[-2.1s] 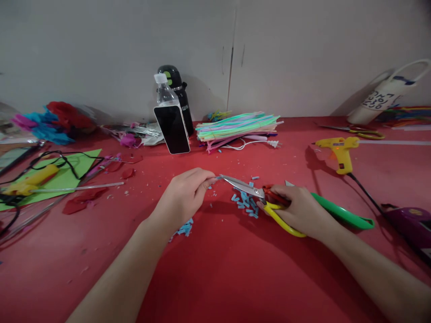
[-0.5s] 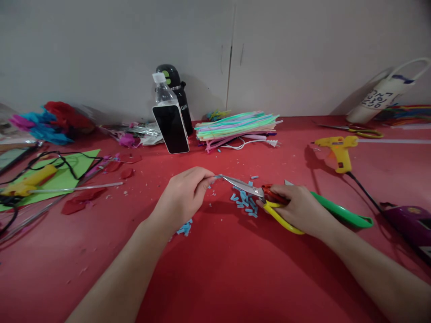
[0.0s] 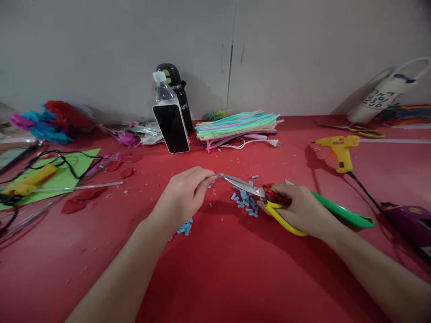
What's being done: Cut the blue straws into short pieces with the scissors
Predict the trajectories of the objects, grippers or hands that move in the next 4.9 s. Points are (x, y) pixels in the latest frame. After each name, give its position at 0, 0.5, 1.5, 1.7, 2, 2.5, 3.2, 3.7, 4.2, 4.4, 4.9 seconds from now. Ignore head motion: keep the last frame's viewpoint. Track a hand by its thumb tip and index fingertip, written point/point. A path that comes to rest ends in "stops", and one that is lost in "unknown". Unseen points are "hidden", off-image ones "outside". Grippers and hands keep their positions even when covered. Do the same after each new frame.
left hand: (212, 179)/(215, 182) (212, 179)/(213, 182) (212, 178)/(212, 185) (212, 178)/(211, 185) (212, 177)/(211, 186) (212, 178)/(211, 187) (212, 179)/(209, 190) stops

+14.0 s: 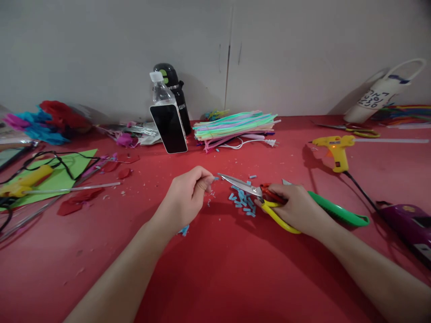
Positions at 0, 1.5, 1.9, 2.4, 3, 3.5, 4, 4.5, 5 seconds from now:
left hand: (210, 177)/(209, 186) (224, 193)/(234, 191) (228, 195)/(237, 193) (227, 191)/(230, 195) (208, 177)/(212, 175) (211, 177)/(209, 180) (210, 178)/(210, 180) stops

